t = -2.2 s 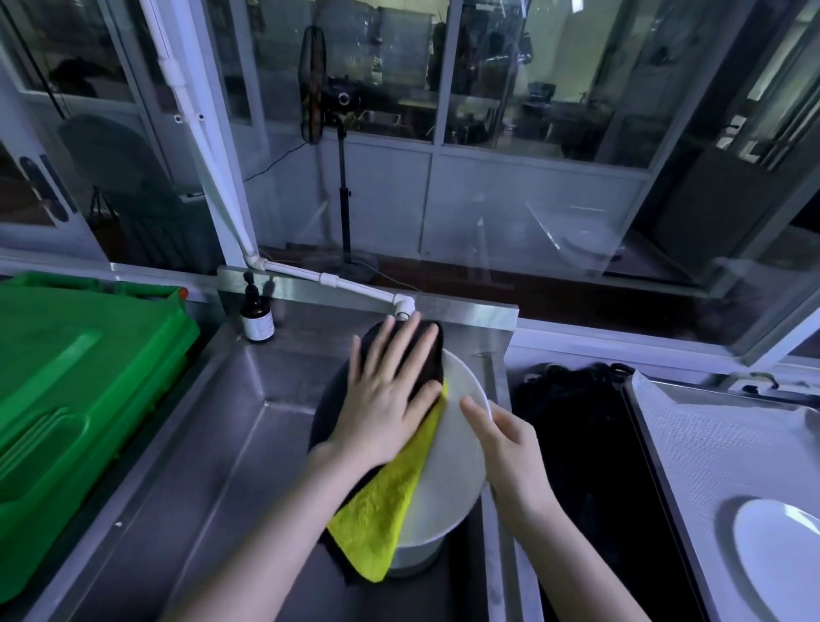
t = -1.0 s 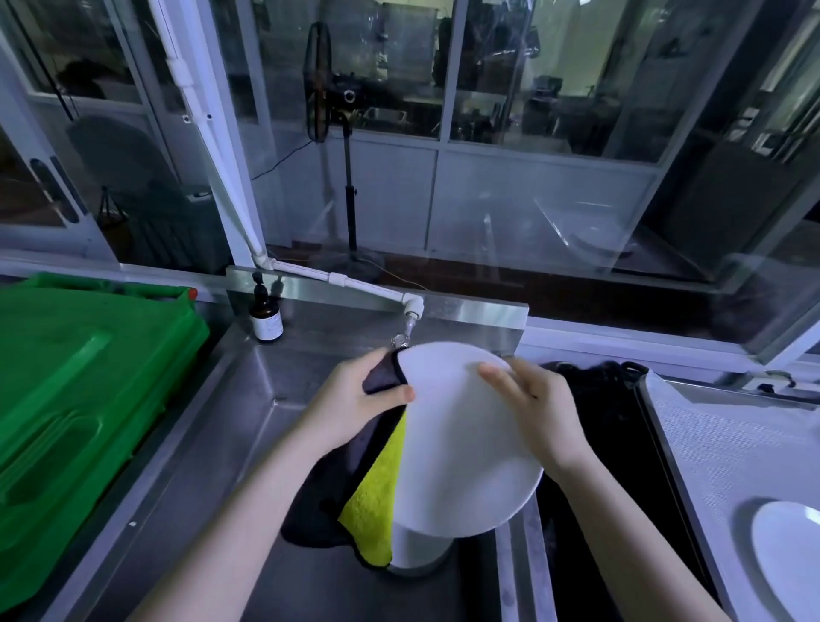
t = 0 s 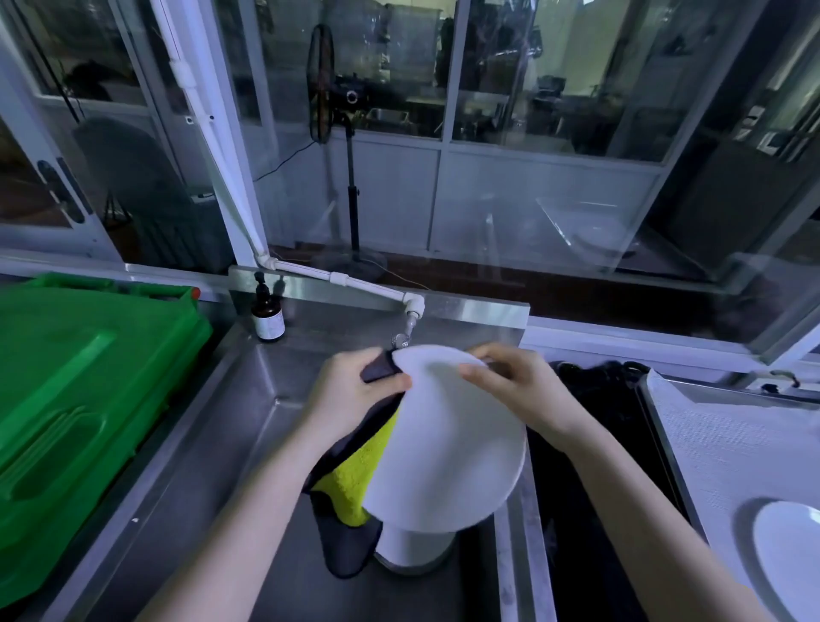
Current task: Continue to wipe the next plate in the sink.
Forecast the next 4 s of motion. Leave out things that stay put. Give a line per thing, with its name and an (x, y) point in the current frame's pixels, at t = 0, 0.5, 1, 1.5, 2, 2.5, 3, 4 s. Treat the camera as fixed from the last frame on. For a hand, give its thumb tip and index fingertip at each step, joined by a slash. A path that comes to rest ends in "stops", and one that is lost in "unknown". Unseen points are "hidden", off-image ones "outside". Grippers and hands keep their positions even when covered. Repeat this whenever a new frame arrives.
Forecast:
round white plate: (439, 439) (446, 430) (445, 406) (474, 464) (476, 468) (454, 405) (464, 416) (452, 403)
yellow and dark gray cloth: (355, 462) (372, 476) (390, 488) (384, 475) (374, 496) (402, 494) (381, 469) (389, 475)
left hand: (412, 379)/(398, 376) (398, 372)/(393, 367) (381, 367)/(382, 384) (444, 385)/(428, 386) (443, 399)/(437, 379) (390, 380)/(387, 373) (404, 369)/(401, 362) (386, 359)/(383, 360)
right hand: (456, 367)/(461, 376) (480, 354)/(515, 390) (521, 376)/(512, 415) (472, 372)/(504, 402) (466, 380)/(488, 395) (521, 381)/(514, 391) (511, 349)/(510, 378) (515, 355)/(516, 375)

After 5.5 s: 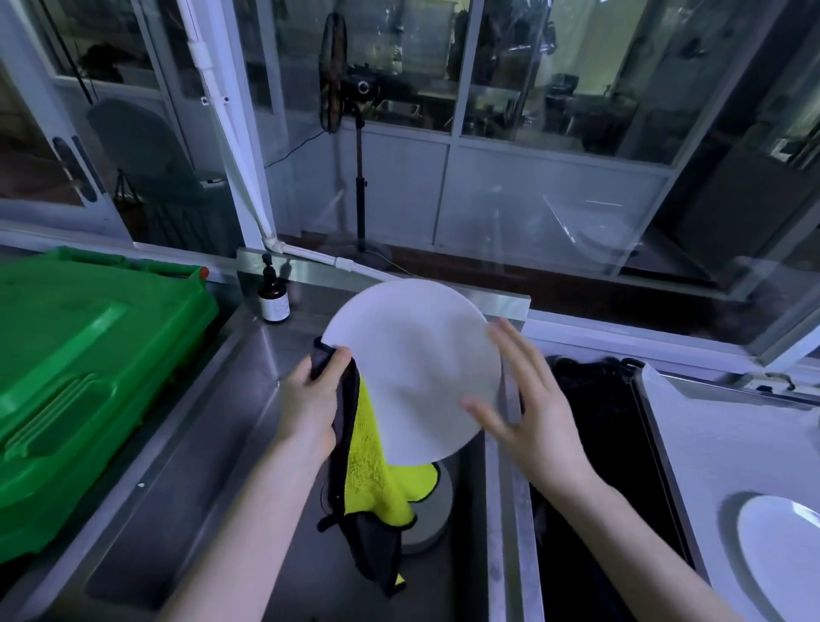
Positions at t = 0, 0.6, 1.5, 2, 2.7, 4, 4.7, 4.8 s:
round white plate: (411, 371) (414, 361) (433, 369) (454, 352) (454, 333) (445, 369) (435, 401) (434, 401)
yellow and dark gray cloth: (365, 464) (363, 421) (396, 413) (383, 425) (402, 397) (379, 417) (385, 396) (384, 398)
left hand: (348, 349)/(348, 354) (335, 310)/(369, 326) (463, 365)/(483, 311) (400, 331)/(402, 285) (448, 353)/(458, 304) (435, 316)/(447, 272) (467, 353)/(499, 312) (457, 341)/(486, 302)
right hand: (459, 394)/(486, 329) (433, 409)/(400, 376) (480, 338)/(451, 345) (518, 330)/(485, 329) (518, 321)/(482, 314) (499, 338)/(465, 339) (486, 348)/(456, 355) (481, 350)/(453, 358)

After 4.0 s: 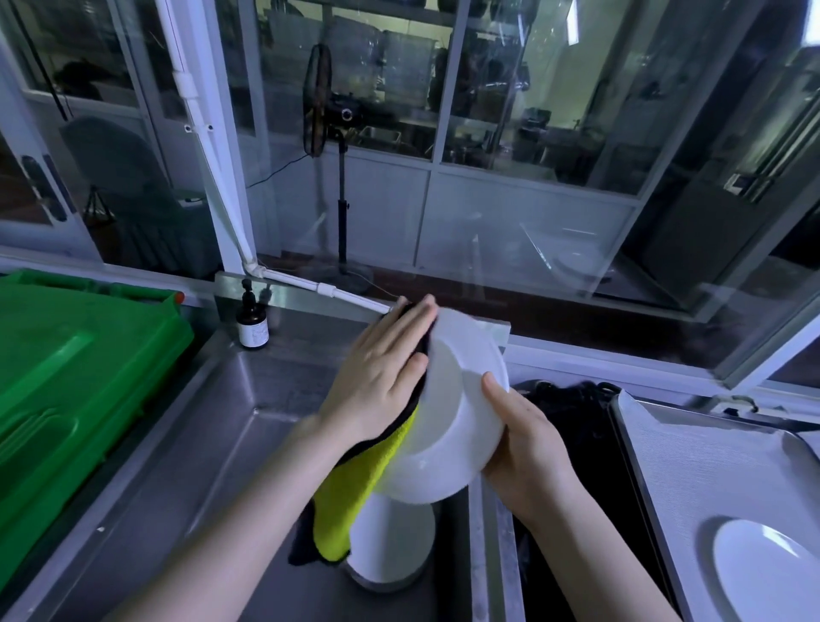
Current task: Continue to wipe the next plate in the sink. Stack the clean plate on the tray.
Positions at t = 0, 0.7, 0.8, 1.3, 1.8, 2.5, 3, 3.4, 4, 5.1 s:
round white plate: (429, 405) (420, 438) (420, 439) (443, 363) (449, 396) (449, 429) (480, 433) (545, 466) (727, 579) (746, 613)
yellow and dark gray cloth: (363, 455) (368, 434) (367, 436) (361, 461) (379, 451) (357, 489) (383, 506) (483, 576) outside (617, 596)
left hand: (419, 351)/(431, 307) (451, 389)/(482, 348) (441, 376)/(470, 337) (444, 416)/(446, 362) (430, 398)/(439, 353) (390, 375)/(403, 377) (433, 418)/(435, 393) (506, 462)/(515, 420) (703, 554)/(714, 517) (722, 572)/(710, 523)
right hand: (482, 375)/(449, 373) (471, 385)/(440, 391) (466, 388)/(437, 394) (509, 353)/(468, 349) (500, 375)/(467, 373) (450, 416)/(439, 428) (466, 481)/(449, 439) (617, 505)/(633, 461) outside outside

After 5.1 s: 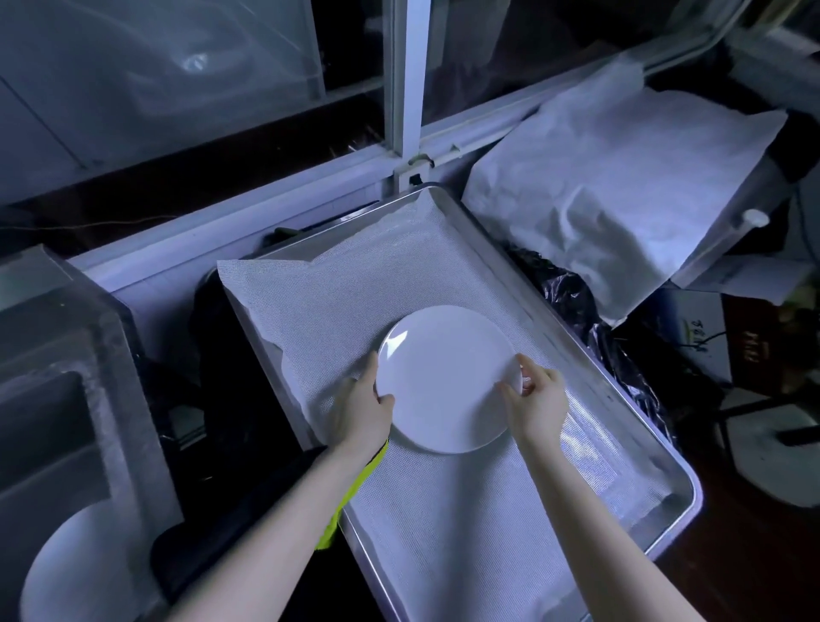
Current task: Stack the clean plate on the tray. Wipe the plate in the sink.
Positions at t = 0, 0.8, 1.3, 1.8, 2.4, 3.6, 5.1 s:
round white plate: (448, 378) (421, 368) stops
yellow and dark gray cloth: (282, 513) (148, 594) outside outside outside outside outside
round white plate: (79, 571) (79, 571) (79, 571) (79, 571) (79, 571) (87, 573) outside
left hand: (386, 392)/(372, 346) (81, 431)/(61, 392) outside outside outside (38, 614)/(14, 592) outside
right hand: (501, 385)/(512, 356) (185, 547)/(199, 500) outside outside outside (122, 546)/(137, 500) outside

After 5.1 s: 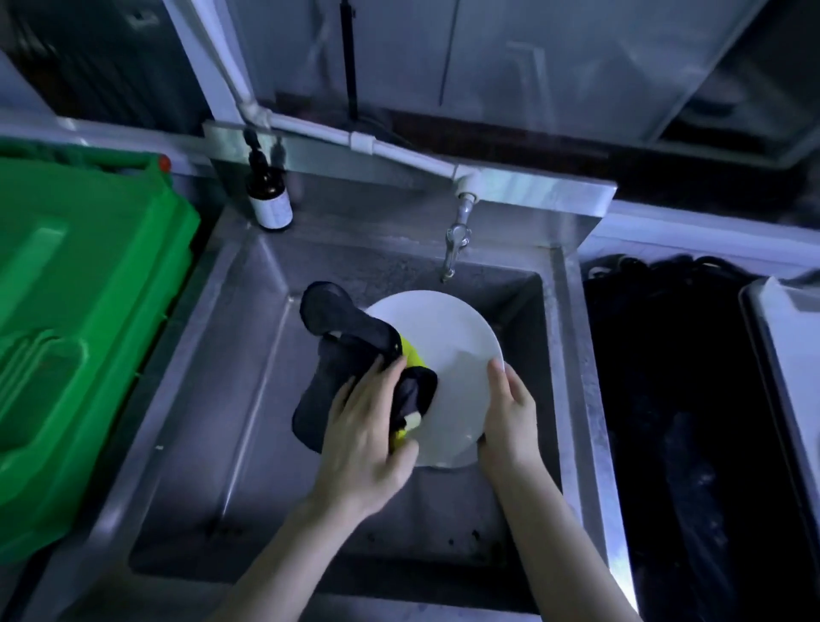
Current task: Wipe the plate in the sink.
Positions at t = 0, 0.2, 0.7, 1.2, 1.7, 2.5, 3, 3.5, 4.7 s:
yellow and dark gray cloth: (361, 372) (391, 383) (439, 370) (474, 379) (467, 410) (499, 342) (490, 368) (477, 390) (446, 424)
round white plate: (423, 378) (436, 380) (499, 367) (534, 325) (567, 304) (546, 315) (576, 316) (580, 324) (585, 388)
left hand: (407, 436)/(404, 361) (475, 447)/(471, 367) (514, 406)/(568, 351) (526, 373)/(517, 342) (484, 338)/(485, 268) (590, 355)/(601, 269) (571, 375)/(568, 278) (555, 356)/(539, 265) (514, 295)/(488, 251)
right hand: (491, 359)/(464, 363) (499, 349)/(469, 359) (581, 325)/(548, 341) (645, 277)/(598, 311) (677, 267)/(622, 302) (641, 267)/(594, 308) (684, 262)/(642, 310) (701, 268)/(637, 323) (617, 285)/(645, 335)

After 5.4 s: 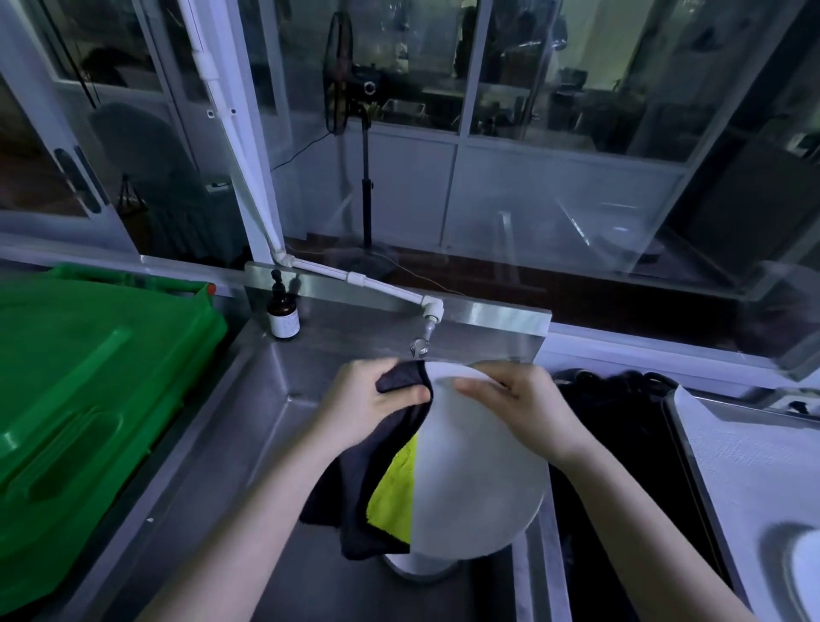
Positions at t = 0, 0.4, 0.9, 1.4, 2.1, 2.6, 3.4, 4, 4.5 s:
yellow and dark gray cloth: (374, 468) (374, 461) (363, 471) (368, 464) (378, 451) (380, 471) (388, 480) (376, 457) (371, 467)
round white plate: (459, 459) (437, 412) (444, 426) (448, 436) (441, 397) (439, 393) (435, 406) (448, 417) (462, 464)
left hand: (423, 389)/(413, 379) (379, 360)/(376, 365) (387, 371)/(382, 371) (388, 379)/(385, 380) (380, 355)/(376, 364) (371, 367)/(372, 376) (368, 373)/(370, 387) (387, 369)/(386, 380) (427, 396)/(411, 402)
right hand: (454, 378)/(472, 399) (486, 370)/(486, 373) (493, 358)/(515, 397) (493, 365)/(518, 406) (492, 365)/(493, 363) (506, 355)/(503, 401) (500, 372)/(493, 411) (501, 354)/(510, 394) (448, 389)/(490, 408)

